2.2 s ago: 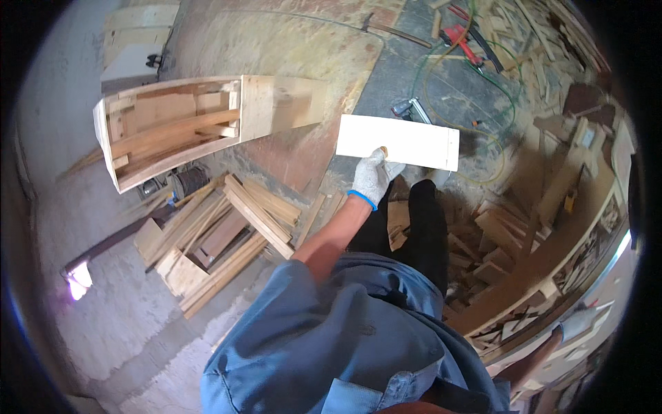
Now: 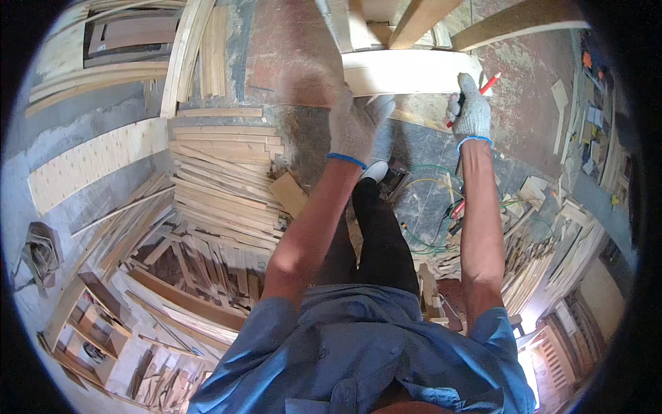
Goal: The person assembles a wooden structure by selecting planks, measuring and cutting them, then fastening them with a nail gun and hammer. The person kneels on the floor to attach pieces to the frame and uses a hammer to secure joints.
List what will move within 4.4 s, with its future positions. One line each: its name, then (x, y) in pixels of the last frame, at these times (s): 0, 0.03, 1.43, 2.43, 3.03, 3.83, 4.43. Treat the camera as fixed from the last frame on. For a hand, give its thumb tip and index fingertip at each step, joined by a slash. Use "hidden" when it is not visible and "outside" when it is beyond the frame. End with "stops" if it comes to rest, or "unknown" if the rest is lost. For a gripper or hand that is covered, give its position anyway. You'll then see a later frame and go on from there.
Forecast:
pale plywood boards: (409, 72) (408, 72) (398, 69) (394, 55) (399, 56) (401, 56) (392, 56)
red pencil: (479, 94) (479, 94) (467, 84) (462, 68) (464, 68) (466, 68) (459, 66)
left hand: (350, 83)/(367, 76) (346, 82)/(363, 75) (351, 77)/(350, 70) (325, 57)/(338, 54) (349, 68)/(351, 67) (353, 62)/(354, 61) (344, 69)/(344, 66)
right hand: (463, 75)/(460, 85) (462, 74)/(460, 84) (451, 65)/(450, 82) (444, 55)/(438, 70) (446, 58)/(439, 68) (448, 59)/(440, 62) (443, 56)/(431, 59)

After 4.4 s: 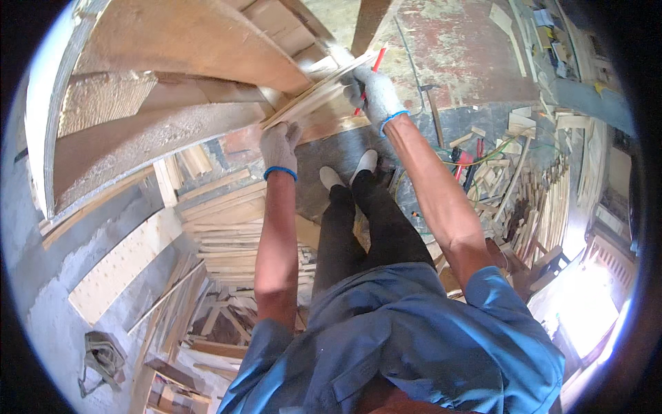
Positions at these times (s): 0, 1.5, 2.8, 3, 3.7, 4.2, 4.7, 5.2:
pale plywood boards: (316, 95) (425, 201) (448, 300) (453, 293) (475, 318) (472, 336) (486, 358) (504, 332)
red pencil: (373, 72) (464, 196) (460, 295) (458, 305) (382, 358) (398, 373) stops
left hand: (284, 125)/(284, 120) (410, 183)/(405, 161) (458, 297)/(451, 293) (464, 289)/(460, 285) (486, 319)/(484, 310) (484, 338)/(480, 331) (496, 350)/(491, 343) (530, 316)/(524, 314)
right hand: (356, 71)/(347, 80) (450, 200)/(444, 193) (456, 305)/(462, 304) (456, 315)/(458, 311) (383, 363)/(381, 360) (449, 371)/(449, 374) (464, 369)/(462, 373) (480, 347)/(480, 348)

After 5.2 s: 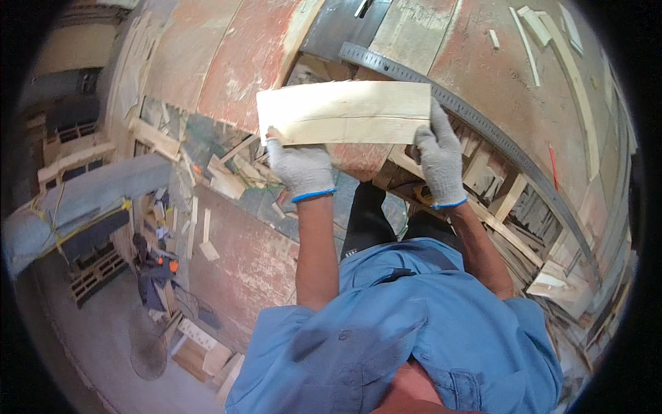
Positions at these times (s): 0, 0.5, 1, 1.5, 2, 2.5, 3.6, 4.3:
pale plywood boards: (344, 113) (322, 98) (330, 90) (339, 79) (366, 78) (400, 57) (402, 37) (405, 35)
left hand: (266, 135)/(280, 114) (249, 118)/(263, 101) (252, 105)/(269, 86) (265, 87)/(278, 73) (314, 74)/(330, 69) (304, 128)/(313, 122) (320, 157)/(333, 155) (386, 56)/(385, 49)
right hand: (422, 132)/(424, 101) (383, 115)/(398, 84) (394, 102)/(399, 83) (423, 99)/(411, 92) (405, 69)/(410, 71) (430, 47)/(437, 52) (428, 26)/(432, 31) (425, 24)/(429, 26)

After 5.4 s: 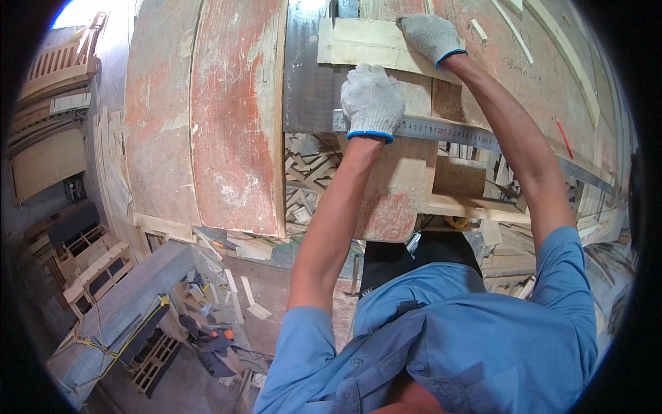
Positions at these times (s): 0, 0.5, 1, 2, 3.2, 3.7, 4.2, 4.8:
left hand: (392, 80)/(377, 78) (393, 73)/(378, 70) (392, 71)/(378, 68) (388, 69)/(379, 65) (389, 66)/(381, 62) (388, 71)/(380, 76) (390, 73)/(382, 80) (389, 70)/(382, 73)

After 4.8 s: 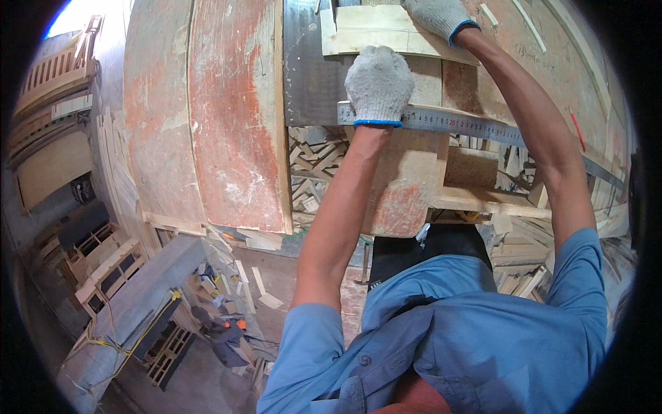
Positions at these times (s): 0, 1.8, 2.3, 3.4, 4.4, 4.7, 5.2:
pale plywood boards: (391, 32) (387, 22) (389, 21) (391, 17) (434, 226) (432, 267) (457, 272)
left hand: (395, 58)/(388, 61) (399, 54)/(389, 44) (402, 57)/(390, 40) (403, 53)/(388, 34) (442, 250)/(435, 239) (420, 283)/(420, 267) (444, 284)/(443, 273)
right hand: (416, 10)/(421, 13) outside/(418, 2) outside outside (460, 194)/(455, 176) (443, 257)/(436, 246) (460, 268)/(457, 262)

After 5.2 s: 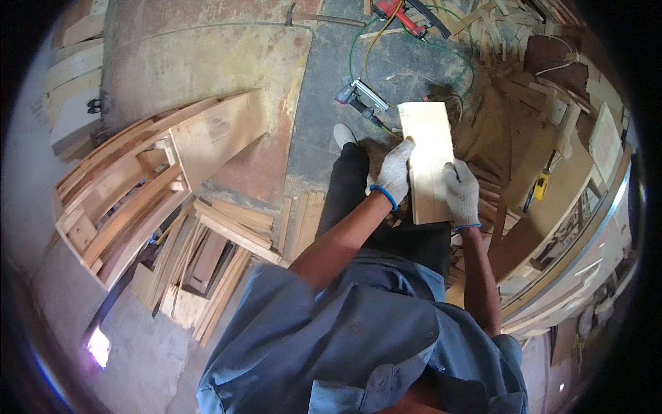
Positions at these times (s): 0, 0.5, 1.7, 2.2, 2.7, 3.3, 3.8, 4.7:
pale plywood boards: (429, 161) (335, 153) (315, 150) (284, 152) (225, 153) (167, 171) (158, 158) (211, 156)
left hand: (406, 139)/(417, 137) (315, 144)/(330, 140) (302, 150)/(302, 150) (276, 149)/(280, 150) (231, 186)/(229, 183) (178, 194)/(171, 211) unknown
right hand: (447, 169)/(445, 161) (351, 161)/(356, 153) (516, 102)/(525, 95) (284, 122)/(289, 116) (220, 111)/(221, 107) (151, 128)/(151, 124) (153, 124)/(145, 119) (196, 113)/(195, 112)

